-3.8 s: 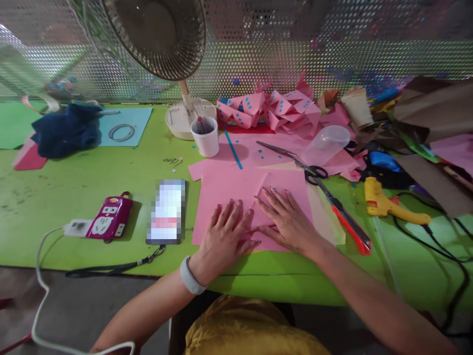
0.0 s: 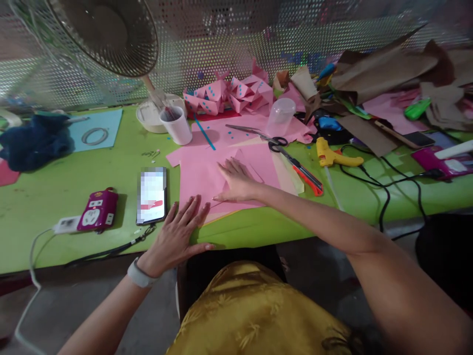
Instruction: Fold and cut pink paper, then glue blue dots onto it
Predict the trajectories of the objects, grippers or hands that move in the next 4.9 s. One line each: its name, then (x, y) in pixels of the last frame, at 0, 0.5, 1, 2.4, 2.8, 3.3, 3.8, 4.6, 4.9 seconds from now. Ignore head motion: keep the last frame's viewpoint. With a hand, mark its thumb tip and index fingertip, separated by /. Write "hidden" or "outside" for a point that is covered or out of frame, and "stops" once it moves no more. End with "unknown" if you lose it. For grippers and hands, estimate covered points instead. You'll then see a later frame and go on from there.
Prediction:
pink paper sheet: (220, 177) (225, 176) (240, 170) (240, 170) (243, 163) stops
orange and black utility knife: (303, 173) (303, 173) (303, 173) (303, 173) (297, 165) (291, 173) (292, 174) (293, 180) (292, 182)
right hand: (215, 200)/(217, 162) (225, 203)/(222, 162) (263, 181)/(253, 155) (268, 181)/(267, 161) (293, 165)/(293, 165) (287, 174)/(281, 168) (287, 176)/(281, 170) (283, 180)/(274, 173) (282, 183)/(273, 177)

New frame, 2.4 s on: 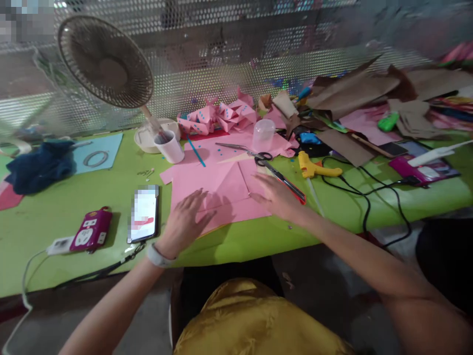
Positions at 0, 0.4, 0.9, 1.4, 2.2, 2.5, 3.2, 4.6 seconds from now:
pink paper sheet: (222, 185) (222, 182) (222, 180) (223, 177) (223, 178) (224, 179) (229, 179) (224, 181)
orange and black utility knife: (287, 184) (281, 178) (275, 186) (276, 187) (277, 192) (277, 195) (274, 198) (258, 203)
left hand: (212, 212)/(205, 195) (225, 225)/(221, 196) unknown
right hand: (252, 196)/(251, 177) (277, 179)/(277, 179) (271, 188)/(266, 182) (271, 189)/(266, 184) (267, 194)/(259, 187) (267, 196)/(259, 191) (267, 198)/(258, 194) (256, 204)/(249, 201)

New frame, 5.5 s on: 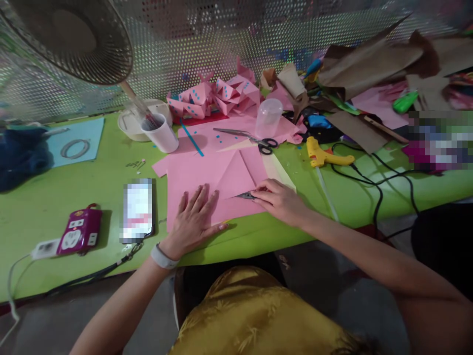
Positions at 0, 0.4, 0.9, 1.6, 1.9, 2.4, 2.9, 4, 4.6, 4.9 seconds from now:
pink paper sheet: (221, 177) (220, 178) (219, 178) (217, 179) (216, 179) (216, 179) (215, 179) hidden (211, 178) (211, 178)
orange and black utility knife: (256, 197) (250, 198) (244, 201) (241, 201) (240, 202) (238, 204) (233, 205) (236, 201) (231, 204) (229, 206)
left hand: (225, 225)/(220, 191) (226, 226)/(220, 191) (226, 227)/(218, 191) (217, 231)/(207, 194) unknown
right hand: (257, 198)/(250, 196) (251, 200)/(245, 199) (245, 202)/(239, 201) (243, 201)/(237, 200) (242, 203)/(237, 202) (239, 204)/(234, 204) (235, 206)/(230, 207) (242, 204)/(238, 197) (239, 209)/(235, 202) (240, 211)/(237, 204)

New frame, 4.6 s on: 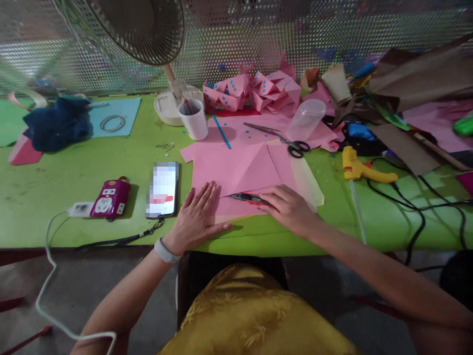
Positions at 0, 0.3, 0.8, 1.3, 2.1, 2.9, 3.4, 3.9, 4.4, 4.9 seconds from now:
pink paper sheet: (240, 171) (240, 171) (240, 172) (239, 171) (244, 168) (247, 164) (246, 164) (251, 181) (241, 179) (238, 172)
orange and black utility knife: (256, 200) (254, 201) (252, 200) (248, 202) (302, 181) hidden hidden (318, 182) stops
left hand: (230, 226)/(223, 186) (228, 223)/(222, 187) (215, 187)/(218, 186) (215, 187)/(217, 187) (242, 197)/(240, 168) (252, 207)/(252, 177) (251, 206)/(251, 177) (235, 195)/(250, 188) (230, 194)/(229, 197) (250, 221)/(254, 185)
right hand: (262, 206)/(258, 199) (263, 208)/(260, 201) (258, 207)/(254, 200) (254, 210)/(252, 203) (312, 189)/(308, 181) (266, 147)/(264, 139) (267, 143)/(266, 147) (292, 172)/(287, 164) (266, 187)/(268, 192) (261, 174)/(263, 179)

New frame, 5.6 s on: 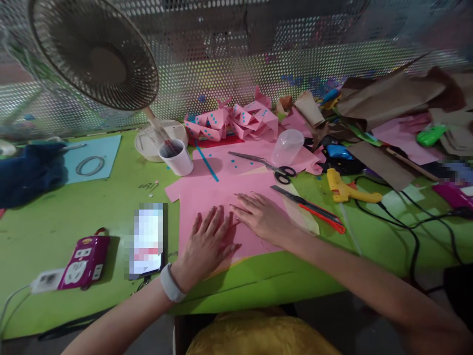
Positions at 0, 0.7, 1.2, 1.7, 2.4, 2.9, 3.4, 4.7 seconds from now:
left hand: (238, 247)/(234, 215) (233, 242)/(222, 206) (235, 245)/(230, 212) (234, 244)/(229, 213) (235, 245)/(235, 213) stops
right hand: (243, 219)/(231, 210) (237, 232)/(232, 211) (238, 237)/(234, 214) (240, 237)/(240, 217) (249, 229)/(248, 219) (257, 204)/(260, 207) (259, 205)/(261, 210) (238, 250)/(235, 219)

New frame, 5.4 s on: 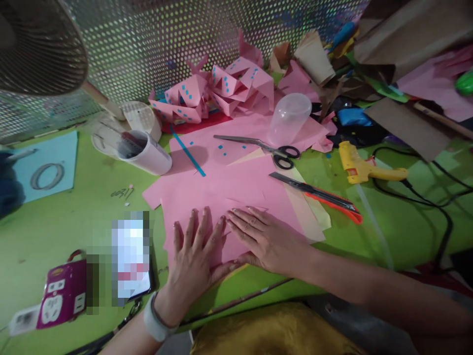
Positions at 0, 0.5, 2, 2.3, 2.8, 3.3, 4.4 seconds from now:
pink paper sheet: (220, 202) (221, 201) (221, 206) (218, 207) (219, 210) (220, 213) (215, 213)
right hand: (236, 259)/(227, 223) (236, 259)/(227, 223) (237, 259)/(226, 225) (237, 259)/(225, 225) (238, 267)/(226, 226) (256, 260)/(245, 218) (252, 229)/(248, 200)

